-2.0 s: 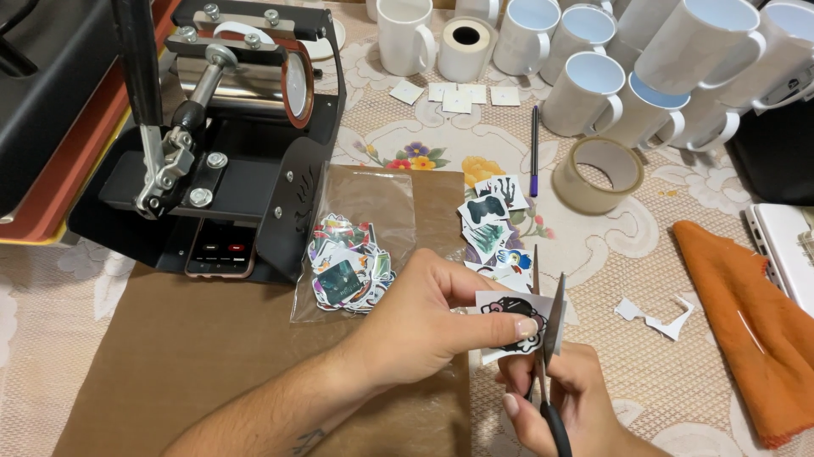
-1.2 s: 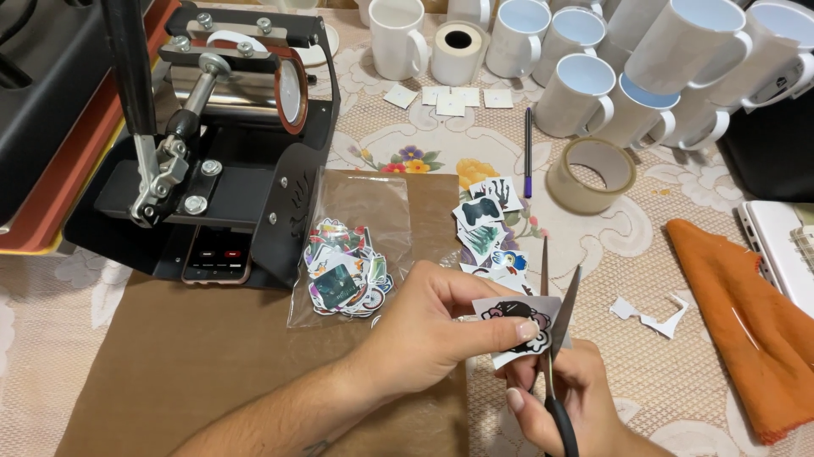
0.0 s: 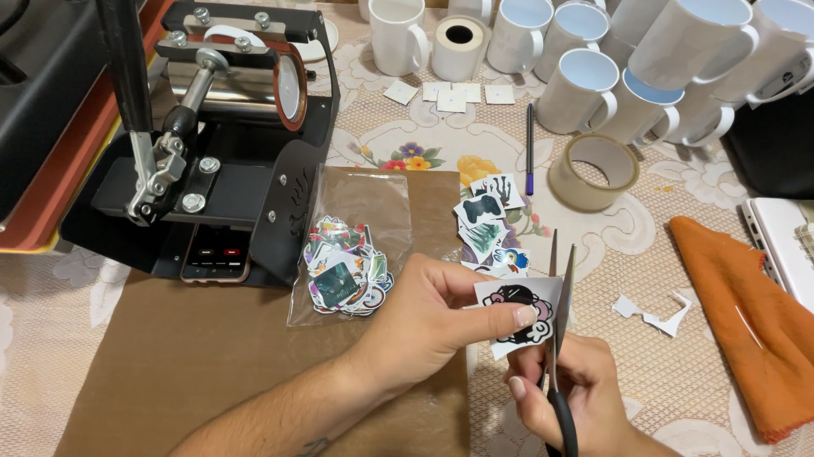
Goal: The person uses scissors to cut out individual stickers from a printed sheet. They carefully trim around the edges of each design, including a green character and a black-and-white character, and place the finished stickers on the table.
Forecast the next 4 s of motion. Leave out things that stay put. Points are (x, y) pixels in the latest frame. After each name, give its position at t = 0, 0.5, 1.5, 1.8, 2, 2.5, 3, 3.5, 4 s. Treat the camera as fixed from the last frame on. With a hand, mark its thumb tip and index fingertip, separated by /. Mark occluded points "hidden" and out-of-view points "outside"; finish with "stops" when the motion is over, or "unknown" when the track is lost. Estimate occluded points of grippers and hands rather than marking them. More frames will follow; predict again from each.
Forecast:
black-handled scissors: (552, 361) (550, 360) (557, 358) (556, 362) (550, 370) (541, 374) (543, 373) (549, 374) (556, 368)
left hand: (533, 316)/(524, 341) (526, 304)/(520, 315) (541, 317)/(525, 360) (533, 320)/(525, 338) (529, 326)/(517, 344) (522, 335)/(517, 343) (528, 339)/(518, 361) (527, 340)/(525, 345) (527, 316)/(528, 314)
right hand: (508, 377)/(536, 395) (505, 377)/(530, 395) (516, 376)/(531, 388) (516, 384)/(533, 393) (509, 393)/(538, 402) (504, 400)/(535, 407) (506, 400)/(534, 407) (509, 399)/(540, 409) (516, 395)/(537, 401)

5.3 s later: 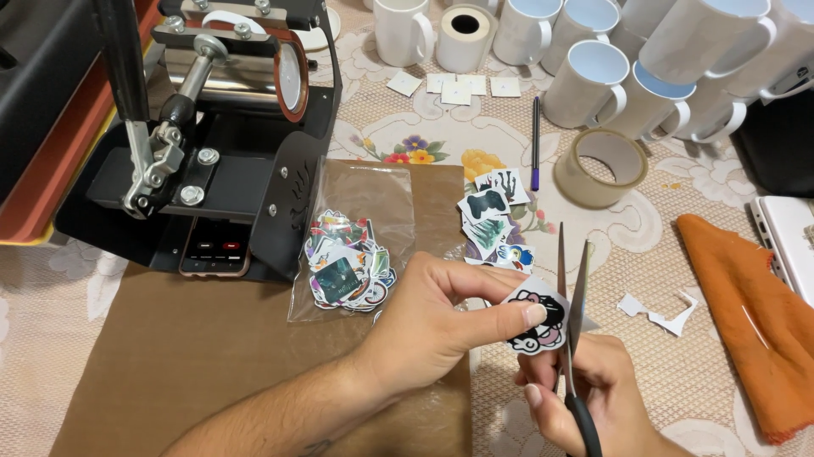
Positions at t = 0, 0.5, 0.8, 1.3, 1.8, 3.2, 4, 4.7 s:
black, white and pink character sticker: (535, 319) (528, 312) (523, 309) (528, 300) (531, 315) (518, 304) (524, 320) (533, 325)
left hand: (539, 310)/(540, 315) (532, 304)/(534, 297) (530, 299)/(532, 292) (541, 316)/(541, 287) (544, 320)/(551, 295) (533, 301)/(536, 295) (544, 319)/(542, 319) (547, 324)/(548, 321)

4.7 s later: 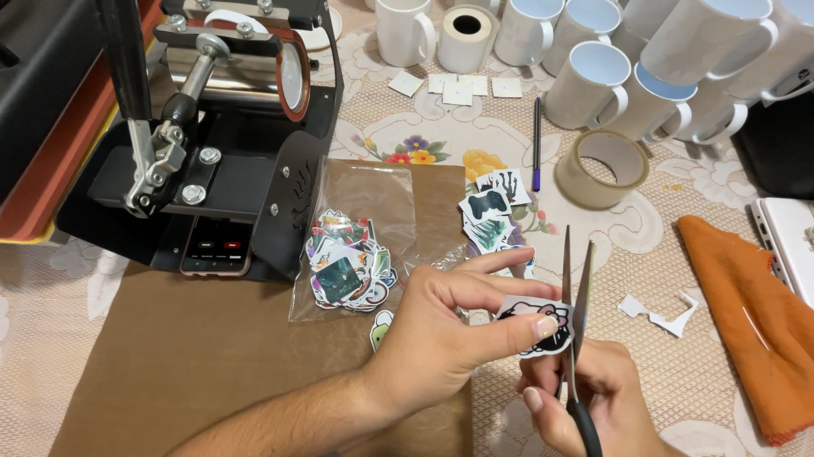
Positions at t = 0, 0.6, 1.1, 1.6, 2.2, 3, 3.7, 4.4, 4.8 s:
black-handled scissors: (570, 369) (570, 370) (562, 374) (556, 380) (561, 379) (564, 377) (575, 373) (558, 379) (558, 382)
black, white and pink character sticker: (535, 326) (533, 326) (520, 309) (516, 300) (528, 311) (532, 318) (540, 320) (522, 307) (524, 318)
left hand: (549, 325)/(550, 323) (548, 327)/(540, 335) (537, 309)/(540, 292) (538, 300)/(541, 296) (540, 314)/(541, 308) (544, 319)/(543, 316) (549, 328)/(550, 315) (538, 308)/(539, 292) (543, 321)/(541, 310)
right hand: (525, 391)/(554, 404) (528, 393)/(560, 406) (522, 396)/(556, 409) (515, 400)/(552, 417) (518, 402)/(553, 412) (524, 400)/(549, 406) (529, 395)/(558, 407) (514, 402)/(552, 416) (517, 405)/(554, 416)

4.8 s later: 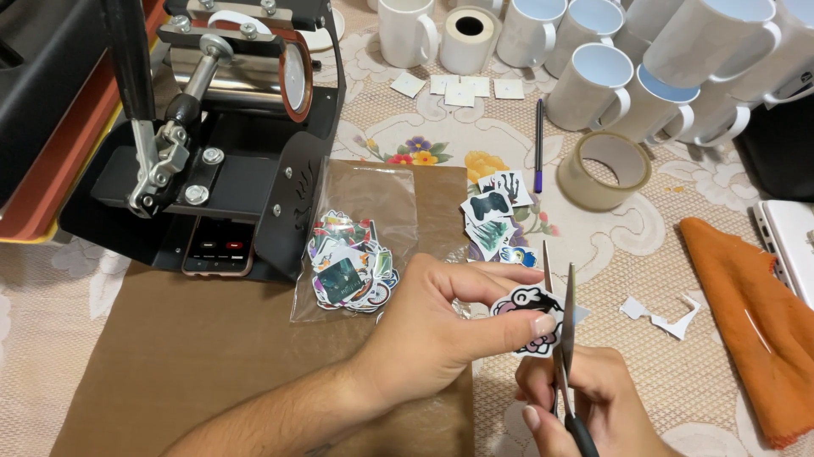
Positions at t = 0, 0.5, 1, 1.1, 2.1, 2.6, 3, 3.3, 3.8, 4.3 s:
black-handled scissors: (561, 383) (567, 380) (570, 377) (571, 377) (578, 376) (578, 377) (582, 376) (582, 375) (570, 380) (567, 384)
black, white and pink character sticker: (528, 320) (534, 325) (536, 329) (540, 334) (552, 345) (554, 349) (549, 342) (538, 323) (530, 310) (529, 319)
left hand: (547, 322)/(544, 311) (550, 330)/(541, 325) (552, 332)/(547, 327) (554, 336)/(548, 337) (563, 352)/(562, 343) (564, 360)/(557, 351) (558, 349)/(498, 361) (550, 326)/(520, 350) (540, 309)/(517, 331) (542, 322)/(521, 330)
right hand: (519, 407)/(557, 418) (525, 406)/(552, 415) (526, 401)/(560, 414) (527, 399)/(556, 412) (530, 393)/(552, 406) (532, 393)/(538, 396) (537, 394)/(557, 407) (534, 396)/(568, 413) (524, 401)/(563, 422) (523, 407)/(559, 428)

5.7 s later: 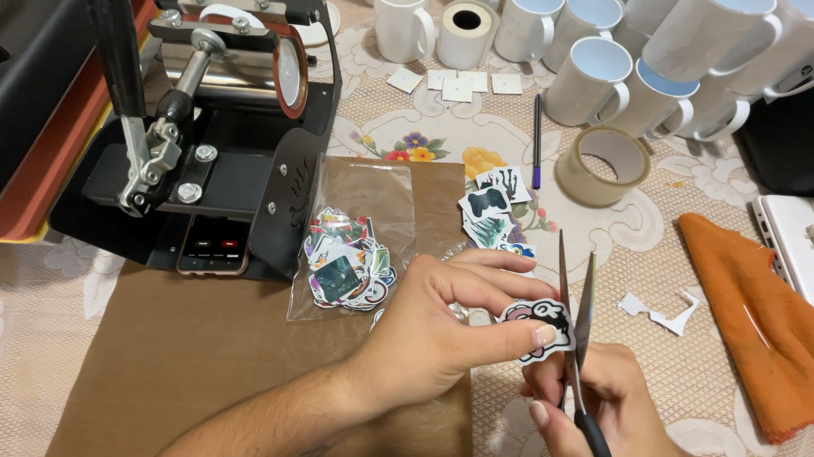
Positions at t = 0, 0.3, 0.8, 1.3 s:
black-handled scissors: (572, 378) (573, 378) (571, 381) (596, 378)
left hand: (548, 335)/(539, 335) (549, 331)/(544, 332) (547, 329)/(544, 326) (543, 319)/(537, 310)

